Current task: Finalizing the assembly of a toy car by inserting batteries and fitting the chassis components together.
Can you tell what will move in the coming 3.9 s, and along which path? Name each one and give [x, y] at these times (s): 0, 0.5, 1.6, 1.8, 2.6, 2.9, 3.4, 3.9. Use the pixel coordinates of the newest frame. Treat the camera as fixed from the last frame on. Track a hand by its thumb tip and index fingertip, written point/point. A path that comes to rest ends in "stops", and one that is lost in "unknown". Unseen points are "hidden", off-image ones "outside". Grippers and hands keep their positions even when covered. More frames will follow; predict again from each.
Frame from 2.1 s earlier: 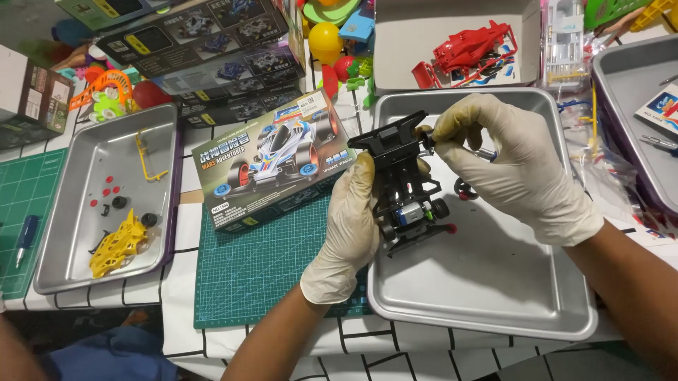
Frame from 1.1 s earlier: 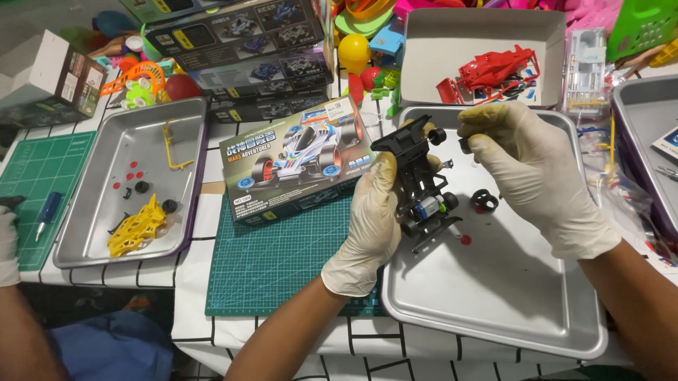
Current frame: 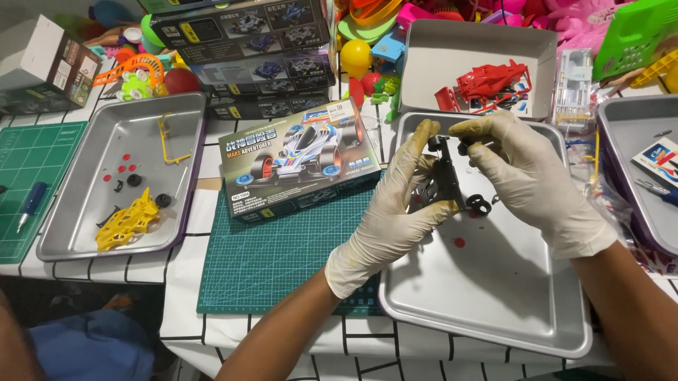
black toy car chassis: [440, 178] [427, 166] [423, 165] [423, 164] [429, 165] [429, 164] [420, 158] [410, 154]
small black wheel: [465, 148] [468, 158] [458, 188] [456, 192] [469, 188] [470, 185] [467, 181] [462, 175]
left hand: [455, 205]/[429, 127] [442, 190]/[408, 120] [440, 189]/[393, 113] [440, 190]/[389, 113] [449, 194]/[407, 120] [442, 189]/[407, 123] [427, 180]/[384, 120] [417, 172]/[387, 127]
right hand: [470, 147]/[455, 130] [474, 155]/[461, 144] [452, 196]/[463, 170] [456, 200]/[459, 181] [464, 190]/[478, 176] [466, 183]/[480, 172] [468, 180]/[471, 176] [463, 184]/[474, 166]

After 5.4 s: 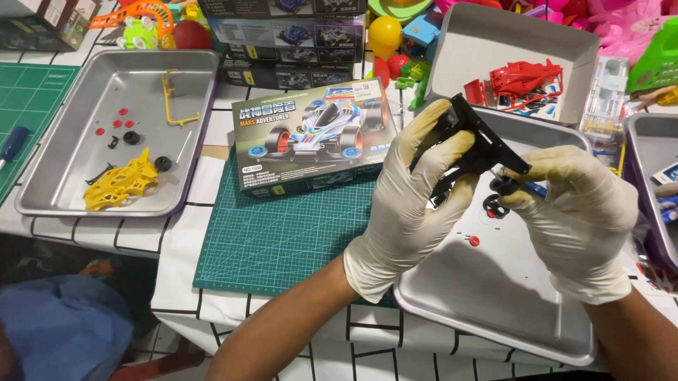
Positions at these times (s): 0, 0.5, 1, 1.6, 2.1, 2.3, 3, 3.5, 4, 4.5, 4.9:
black toy car chassis: [471, 148] [480, 163] [477, 160] [487, 166] [485, 168] [489, 170] [486, 178] [486, 174] [489, 172] [488, 175] [489, 180]
small black wheel: [504, 185] [511, 201] [510, 201] [515, 202] [516, 193] [517, 190] [514, 203] [537, 179] [540, 183] [538, 189] [536, 193]
left hand: [468, 170]/[467, 134] [478, 180]/[476, 147] [477, 180]/[477, 147] [485, 188]/[481, 152] [463, 177]/[448, 121] [470, 176]/[457, 125] [487, 202]/[466, 134] [441, 148]/[443, 128] [445, 154]/[439, 139] [445, 156]/[436, 129] [447, 157]/[441, 127]
right hand: [503, 198]/[523, 174] [508, 210]/[515, 186] [508, 206]/[511, 190] [514, 209]/[516, 194] [520, 215]/[524, 174] [521, 208]/[541, 171] [510, 212]/[513, 156] [545, 185]/[556, 158] [550, 193]/[560, 160] [538, 192]/[554, 168] [534, 192]/[547, 174]

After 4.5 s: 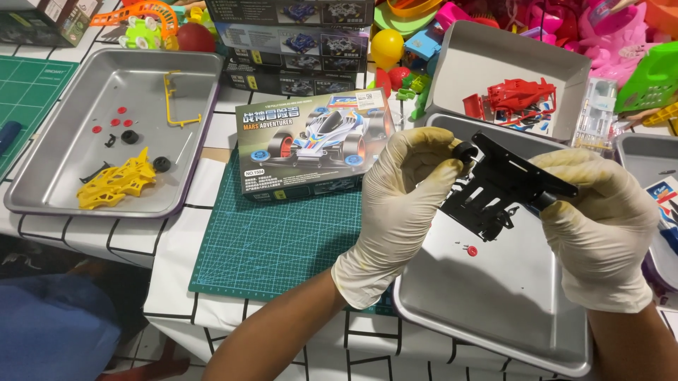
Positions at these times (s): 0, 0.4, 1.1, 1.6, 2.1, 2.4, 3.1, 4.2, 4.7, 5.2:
black toy car chassis: [496, 186] [496, 191] [497, 197] [507, 206] [506, 205] [505, 205] [508, 208] [506, 214] [525, 198] [512, 195]
small black wheel: [542, 201] [541, 205] [534, 216] [536, 233] [538, 233] [537, 235] [538, 235] [533, 252] [546, 236] hidden
left hand: [455, 166]/[447, 140] [457, 168]/[453, 138] [452, 179]/[459, 149] [485, 192]/[475, 161] [480, 189]/[474, 161] [480, 191]/[474, 163] [480, 191]/[476, 167] [492, 203]/[471, 155] [507, 241]/[511, 169] [500, 226]/[503, 176]
right hand: [543, 204]/[557, 181] [540, 204]/[551, 187] [533, 217]/[542, 201] [542, 240]/[526, 164] [543, 240]/[516, 183] [540, 235]/[512, 181] [546, 246]/[515, 180] [527, 278]/[517, 164] [537, 258]/[559, 128] [510, 245]/[543, 117]

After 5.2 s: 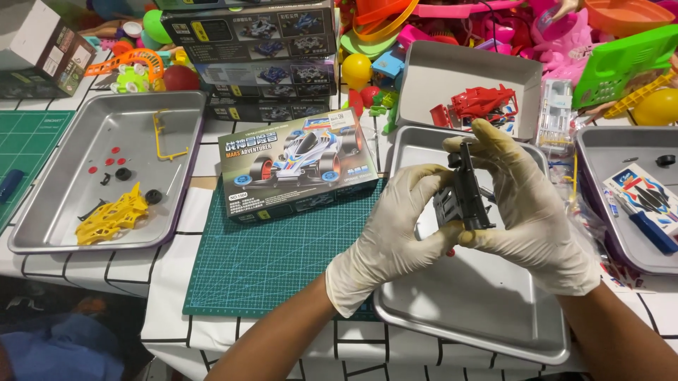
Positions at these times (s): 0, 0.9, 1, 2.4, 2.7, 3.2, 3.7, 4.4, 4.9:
black toy car chassis: [462, 194] [464, 200] [464, 201] [467, 229] [436, 202] [421, 190] [421, 192] [428, 185] [428, 177]
small black wheel: hidden hidden hidden [447, 213] [416, 170] [401, 154] [399, 158] [406, 160] [410, 165]
blue and white AA battery: [614, 206] [614, 206] [614, 206] [614, 206] [614, 206] hidden hidden [440, 184] [450, 176]
left hand: [458, 223]/[455, 177] [457, 229]/[456, 183] [459, 229]/[459, 181] [457, 232]/[465, 221] [431, 192]/[458, 183] [404, 164]/[444, 176] [412, 180]/[457, 201] [438, 206]/[447, 179] [439, 210]/[449, 190]
right hand: [462, 239]/[478, 123] [459, 248]/[473, 139] [462, 248]/[472, 141] [479, 205]/[475, 134] [511, 160]/[501, 108] [606, 199]/[606, 194] [652, 178]/[644, 169] [445, 178]/[448, 158] [463, 170]/[464, 152]

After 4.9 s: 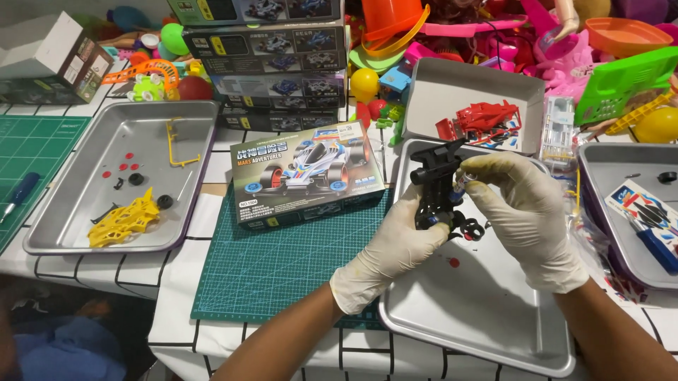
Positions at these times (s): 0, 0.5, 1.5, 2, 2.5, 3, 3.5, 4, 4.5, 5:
black toy car chassis: [435, 188] [429, 185] [431, 193] [437, 200] [433, 201] [430, 210] [429, 212] [422, 204] stops
small black wheel: [417, 177] [408, 175] [415, 182] [419, 175] [409, 171] [410, 185] [407, 183] [399, 177] stops
blue and white AA battery: [458, 188] [446, 195] [434, 201] [444, 207] [463, 197] [453, 193] [464, 193] [452, 200] [434, 210] [439, 207]
left hand: [446, 221]/[456, 202] [441, 213]/[454, 186] [440, 213]/[453, 170] [435, 197]/[453, 174] [408, 212]/[420, 199] [424, 193]/[442, 178] [408, 211]/[420, 195] [409, 186]/[443, 179] [413, 186]/[444, 181] [415, 187]/[445, 178]
right hand: [470, 182]/[471, 165] [462, 195]/[466, 167] [437, 203]/[441, 180] [452, 201]/[459, 185] [475, 189]/[488, 168] [463, 186]/[469, 169] [469, 184]/[470, 161] [460, 205]/[468, 179] [432, 226]/[441, 208] [435, 220]/[443, 205]

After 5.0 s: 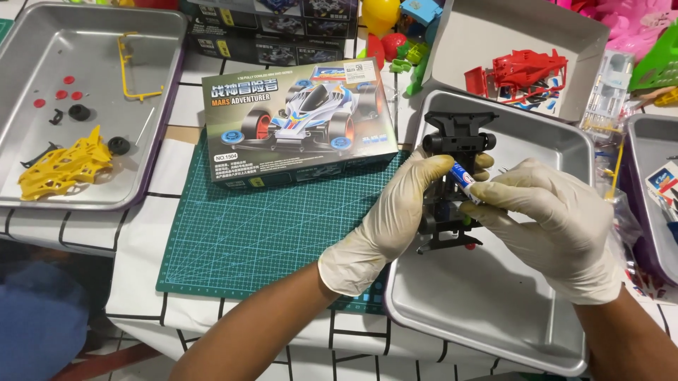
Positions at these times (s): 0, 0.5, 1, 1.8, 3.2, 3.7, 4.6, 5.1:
black toy car chassis: [451, 180] [462, 180] [462, 183] [462, 183] [476, 194] [470, 196] [471, 197] [461, 186]
small black wheel: [431, 143] [443, 147] [442, 148] hidden hidden [452, 164] [449, 163] [435, 154]
left hand: [448, 158]/[485, 149] [459, 164]/[494, 154] [460, 163]/[492, 163] [442, 130]/[485, 128] [461, 139]/[501, 160] [450, 146]/[501, 150] [484, 187]/[504, 156] [465, 171]/[483, 151]
right hand: [465, 201]/[483, 185] [451, 212]/[465, 199] [466, 209]/[461, 195] [460, 214]/[457, 210] [460, 215]/[466, 201] [472, 216]/[469, 202] [471, 204]/[478, 199] [466, 201]/[473, 193]

